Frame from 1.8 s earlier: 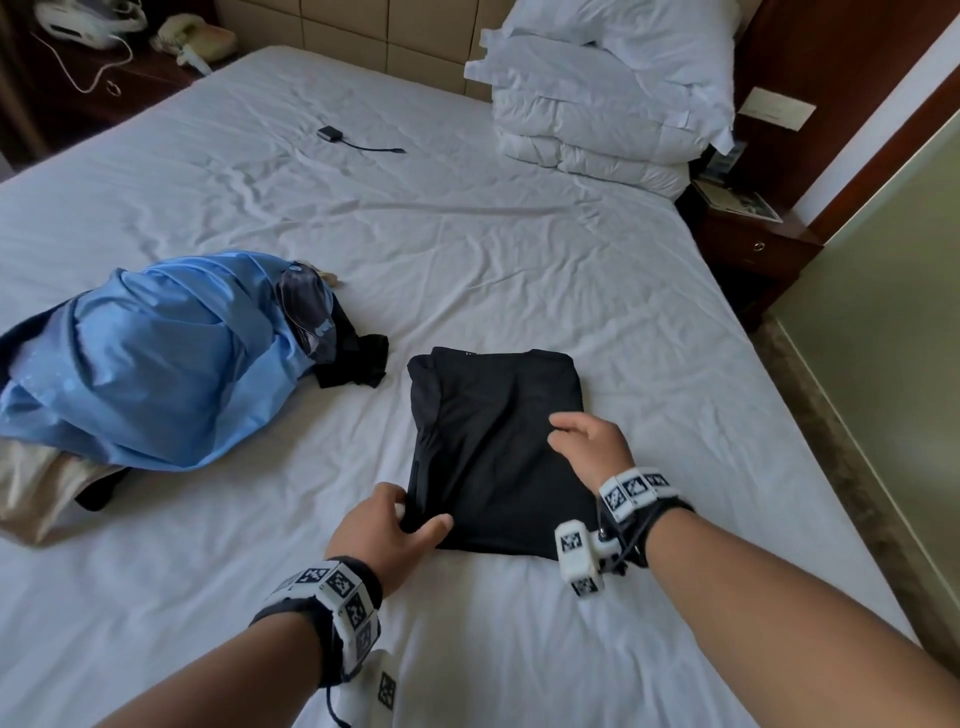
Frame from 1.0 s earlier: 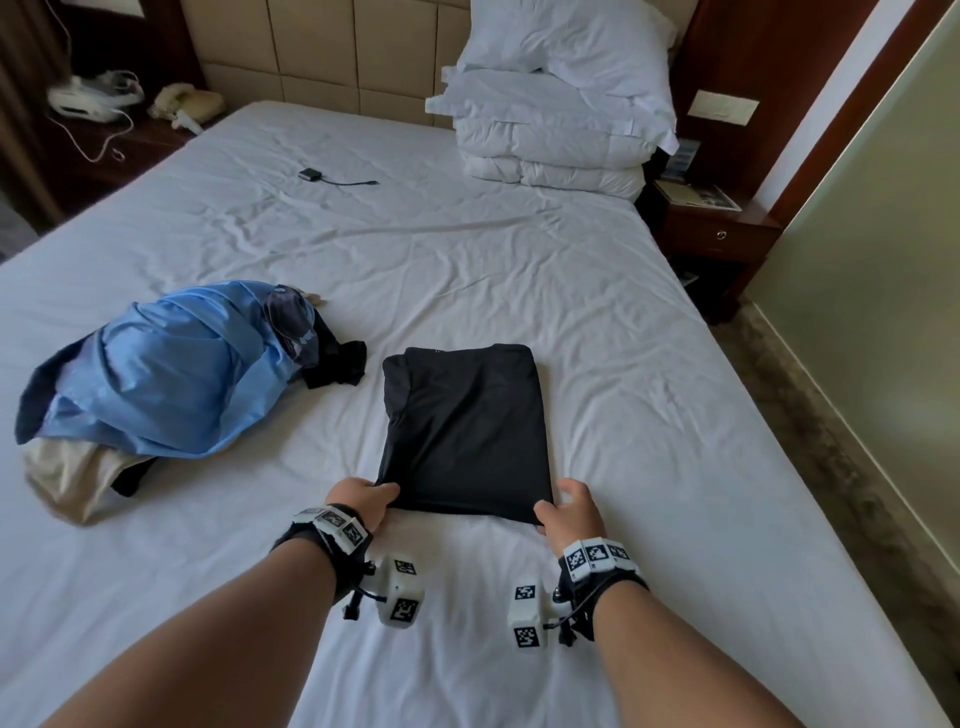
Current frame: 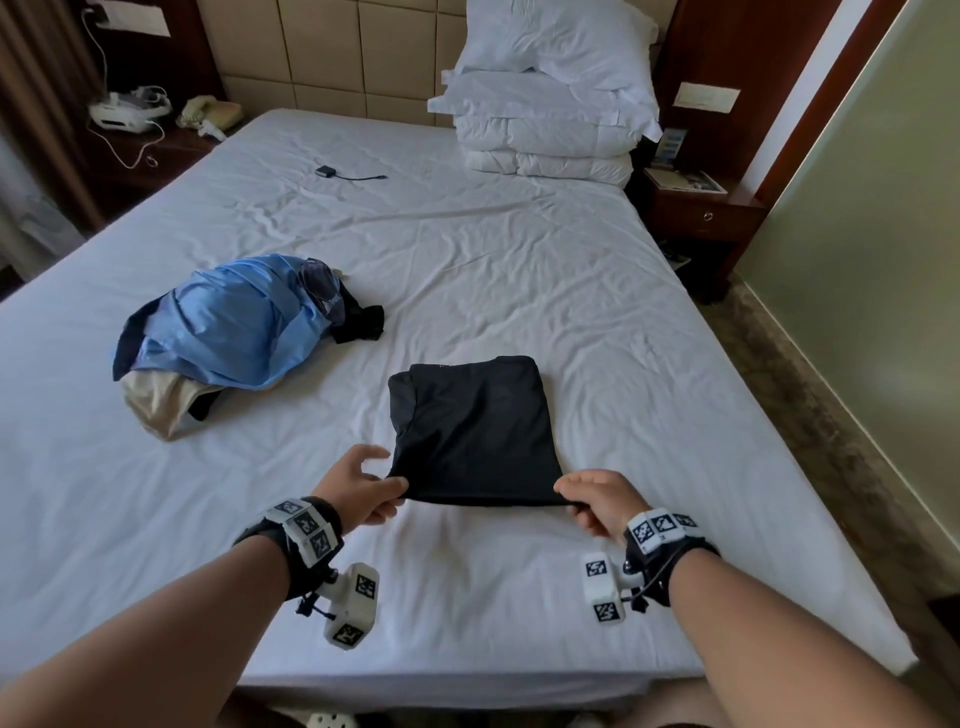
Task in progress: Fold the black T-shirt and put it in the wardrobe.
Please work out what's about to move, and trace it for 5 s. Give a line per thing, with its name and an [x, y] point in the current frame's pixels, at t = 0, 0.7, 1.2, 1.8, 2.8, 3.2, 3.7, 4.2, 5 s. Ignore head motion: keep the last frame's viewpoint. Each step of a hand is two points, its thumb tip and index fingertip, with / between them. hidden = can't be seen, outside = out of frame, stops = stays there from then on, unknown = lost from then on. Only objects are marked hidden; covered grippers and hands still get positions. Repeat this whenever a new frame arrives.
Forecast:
black T-shirt: [474, 434] [476, 406] [473, 389] [470, 394] [466, 392] [466, 398] [470, 396] [467, 401] [485, 359]
left hand: [404, 479]/[391, 457] [413, 414]/[413, 412] [411, 351]/[416, 357] [442, 395]/[436, 376] [458, 389]/[449, 367] [456, 388]/[439, 367] [426, 376]/[393, 379] [423, 372]/[400, 388] [432, 321]/[429, 343]
right hand: [561, 488]/[558, 493] [560, 417]/[553, 415] [540, 354]/[548, 369] [518, 370]/[526, 379] [465, 391]/[460, 370] [485, 391]/[490, 369] [511, 390]/[550, 367] [517, 378]/[528, 398] [546, 339]/[551, 357]

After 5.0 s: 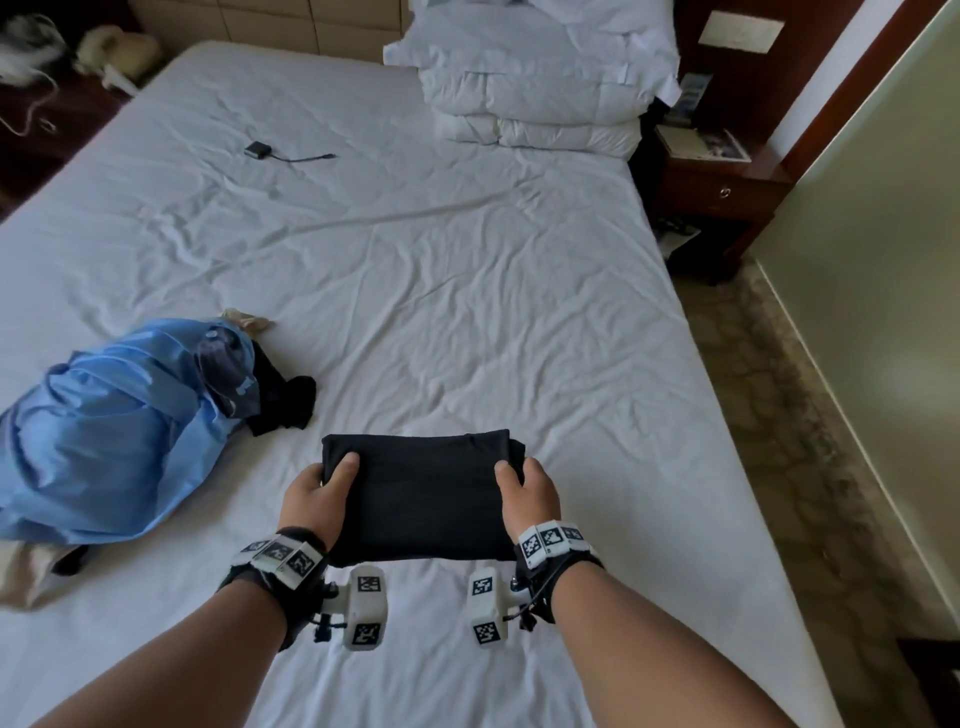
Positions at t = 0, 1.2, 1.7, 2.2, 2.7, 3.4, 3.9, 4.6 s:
black T-shirt: [423, 497] outside hidden hidden hidden hidden hidden hidden
left hand: [353, 452]/[352, 475] outside outside unknown
right hand: [502, 461]/[508, 482] outside unknown

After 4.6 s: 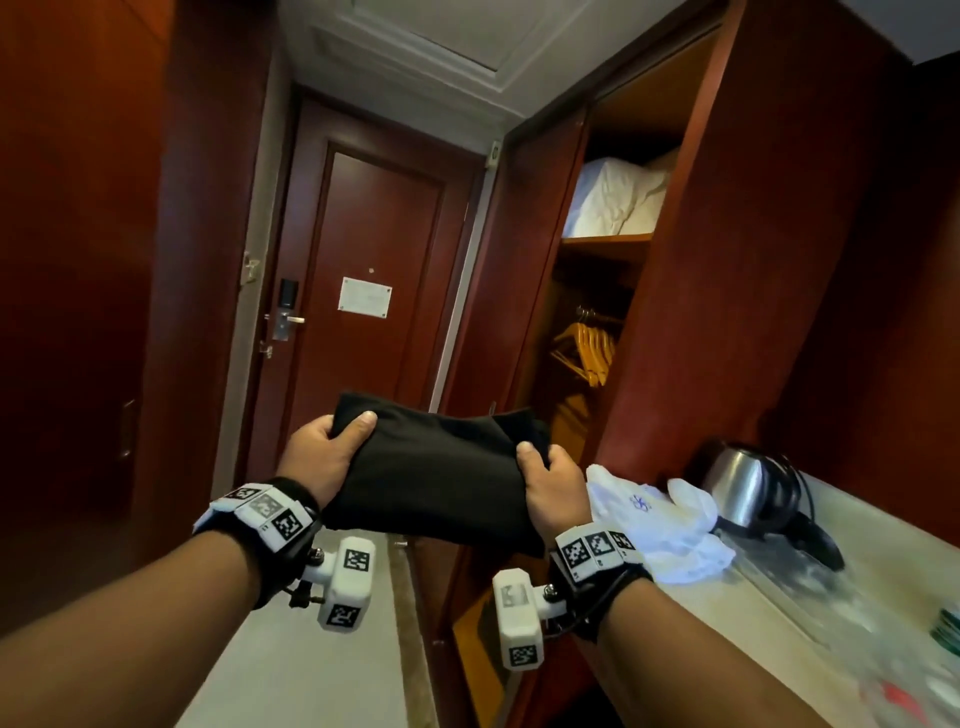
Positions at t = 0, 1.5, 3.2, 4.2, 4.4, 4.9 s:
black T-shirt: [438, 474] [556, 263] [661, 228] [614, 230] [621, 230] [637, 231]
left hand: [372, 414]/[369, 433] [541, 244]/[545, 251] [637, 219]/[644, 219] [617, 228]/[621, 224] [622, 228]/[626, 230] [630, 228]/[634, 234]
right hand: [526, 440]/[532, 470] [593, 249]/[598, 262] [710, 221]/[725, 216] [630, 235]/[636, 223] [642, 227]/[643, 232] [670, 226]/[677, 234]

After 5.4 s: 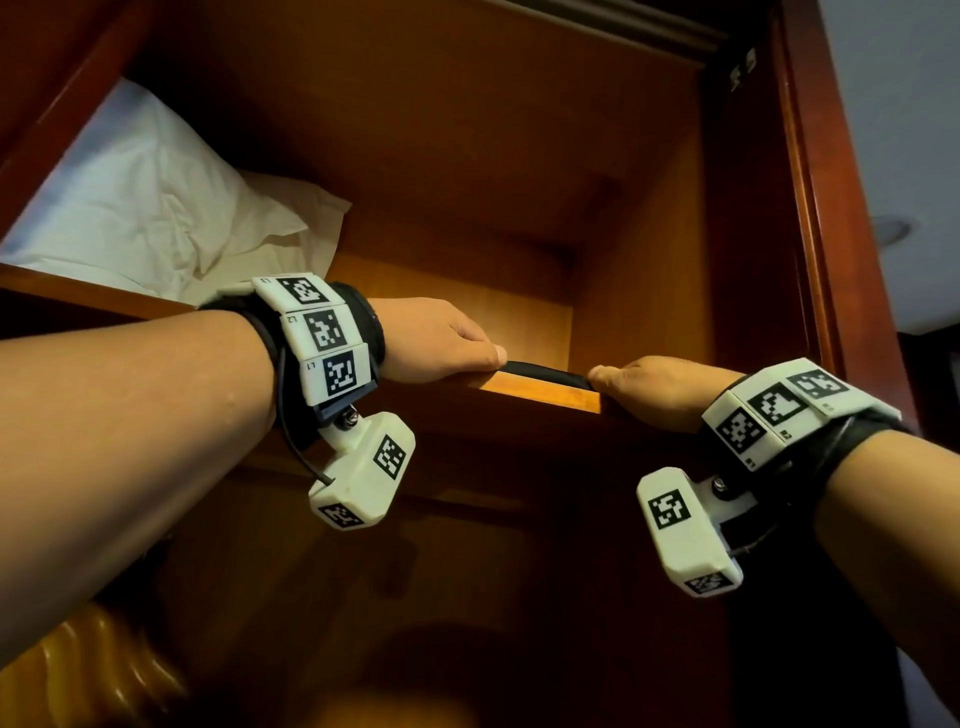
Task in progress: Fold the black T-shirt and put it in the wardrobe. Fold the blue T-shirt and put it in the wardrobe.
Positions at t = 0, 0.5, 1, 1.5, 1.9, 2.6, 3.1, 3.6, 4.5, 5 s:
black T-shirt: [543, 374] [544, 371] [533, 356] [539, 361] [537, 367] [512, 364] [559, 376] [559, 376] hidden hidden
left hand: [507, 347]/[468, 382] [497, 343]/[481, 374] [487, 333]/[480, 346] [486, 349]/[471, 364] [473, 351]/[450, 378] [466, 407]/[494, 392] [483, 669]/[508, 644] unknown
right hand: [595, 371]/[608, 405] [614, 372]/[619, 401] [579, 358]/[630, 417] [615, 367]/[611, 392] [591, 367]/[614, 414] [512, 395]/[513, 374] [544, 616]/[547, 514] unknown

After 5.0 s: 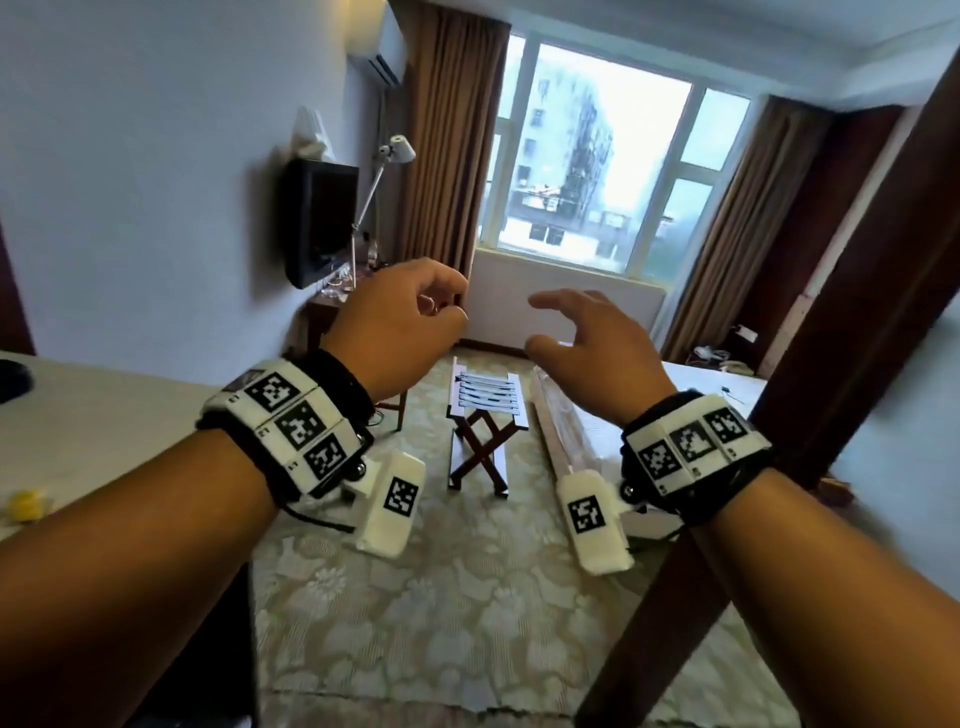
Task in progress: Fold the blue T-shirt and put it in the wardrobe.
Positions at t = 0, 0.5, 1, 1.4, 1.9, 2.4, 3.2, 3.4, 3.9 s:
left hand: [460, 308]/[468, 281] [530, 284]/[534, 269] [547, 275]/[551, 267] [547, 256]/[553, 254] [568, 279]/[573, 275] [582, 275]/[583, 273] [619, 274]/[617, 278] [623, 279]/[623, 279] [632, 280]/[634, 280]
right hand: [527, 336]/[526, 296] [559, 299]/[557, 279] [574, 290]/[575, 279] [585, 276]/[589, 267] [602, 293]/[607, 287] [609, 290]/[614, 287] [639, 291]/[643, 289] [643, 294]/[647, 292] [647, 294]/[652, 293]

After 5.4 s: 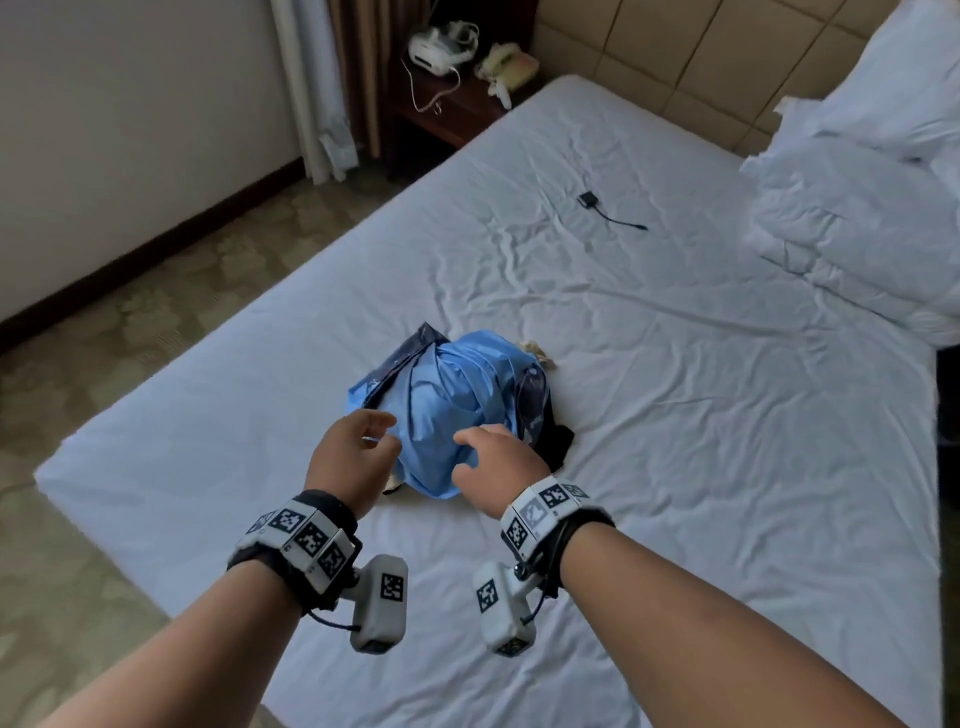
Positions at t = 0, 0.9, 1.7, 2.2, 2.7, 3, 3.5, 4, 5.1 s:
blue T-shirt: [453, 405] [448, 404] [458, 419] [475, 446] [481, 454] [480, 463] [515, 552] [535, 585] [580, 717]
left hand: [390, 439]/[395, 424] [378, 427]/[381, 415] [501, 515]/[500, 517] [508, 544]/[513, 531] [510, 522]/[508, 504] [553, 524]/[542, 529] [538, 612]/[534, 609] [554, 706]/[554, 660] outside
right hand: [462, 470]/[457, 436] [435, 435]/[433, 400] [503, 483]/[504, 467] [553, 511]/[560, 529] [544, 576]/[570, 589] [591, 636]/[612, 638] [593, 683]/[603, 682] [536, 657]/[536, 638] outside/[632, 700]

